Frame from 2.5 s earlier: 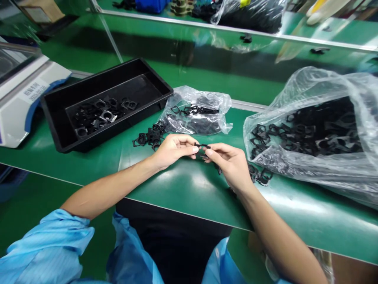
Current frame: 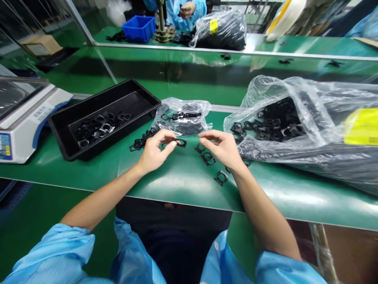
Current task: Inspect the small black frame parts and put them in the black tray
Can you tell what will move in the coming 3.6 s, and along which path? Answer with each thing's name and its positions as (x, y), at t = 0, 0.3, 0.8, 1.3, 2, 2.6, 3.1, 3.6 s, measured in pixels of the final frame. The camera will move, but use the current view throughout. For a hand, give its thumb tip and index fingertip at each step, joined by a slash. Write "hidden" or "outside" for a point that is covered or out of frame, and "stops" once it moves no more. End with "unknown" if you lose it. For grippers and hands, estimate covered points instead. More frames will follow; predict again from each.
small black frame part: (181, 143) (106, 115) hidden hidden hidden hidden hidden hidden
small black frame part: (201, 148) (202, 148) (187, 151) (186, 146) (186, 143) (189, 144) stops
thin black frame ring: hidden (166, 144) (166, 144) (165, 144) (183, 137) (187, 141) stops
left hand: (175, 142)/(173, 139) (104, 113)/(104, 112) (157, 142)/(165, 141) (165, 145)/(164, 145) (182, 139)/(182, 138) (182, 145)/(189, 138) stops
right hand: (198, 140)/(196, 138) (200, 150)/(198, 148) (192, 149)/(185, 151) (188, 146)/(186, 140) (188, 141)/(189, 138) (189, 141)/(191, 141) stops

